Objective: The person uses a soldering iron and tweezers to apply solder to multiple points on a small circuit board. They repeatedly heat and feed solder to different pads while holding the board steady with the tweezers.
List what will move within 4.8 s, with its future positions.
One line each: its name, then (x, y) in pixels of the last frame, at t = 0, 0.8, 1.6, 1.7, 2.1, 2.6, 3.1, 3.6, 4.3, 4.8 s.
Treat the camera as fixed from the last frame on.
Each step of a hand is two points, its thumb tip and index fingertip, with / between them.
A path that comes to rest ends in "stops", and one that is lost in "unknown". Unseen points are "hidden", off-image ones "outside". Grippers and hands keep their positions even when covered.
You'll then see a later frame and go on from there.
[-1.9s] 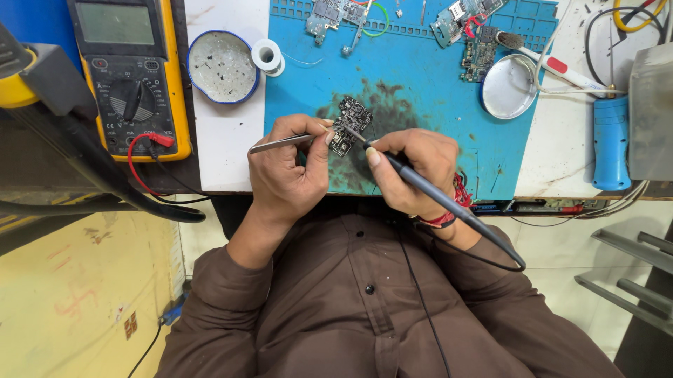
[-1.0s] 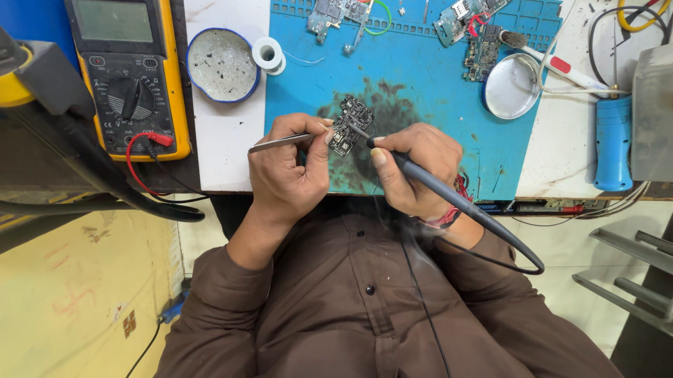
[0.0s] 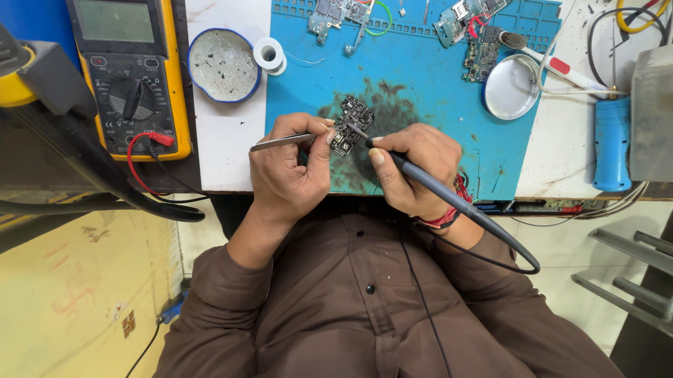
dark-handled soldering iron: (431, 183) (430, 183) (431, 183) (430, 184) (431, 183) (431, 183) (430, 185) (431, 186) (391, 170) (429, 179)
right hand: (372, 148)/(382, 144) (371, 148)/(382, 143) (371, 149)/(382, 144) (371, 150)/(382, 145) (371, 149)/(382, 144) (371, 148)/(382, 144) (370, 149)/(381, 145) (373, 149)/(382, 143) (363, 142)/(377, 109) (379, 148)/(387, 131)

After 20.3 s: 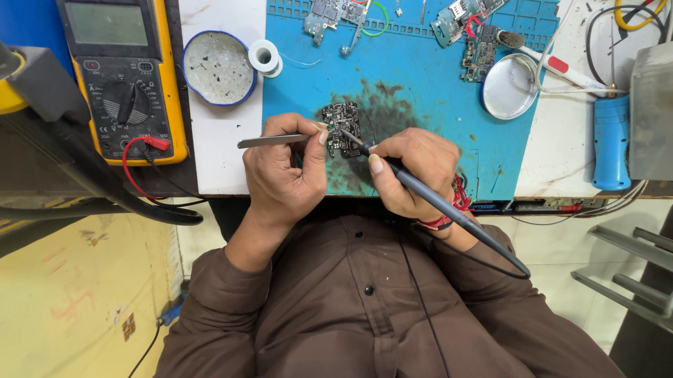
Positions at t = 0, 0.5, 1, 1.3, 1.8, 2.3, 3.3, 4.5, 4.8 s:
dark-handled soldering iron: (424, 190) (425, 176) (433, 188) stops
right hand: (375, 157)/(381, 154) (370, 153)/(387, 136) (370, 157)/(381, 150) stops

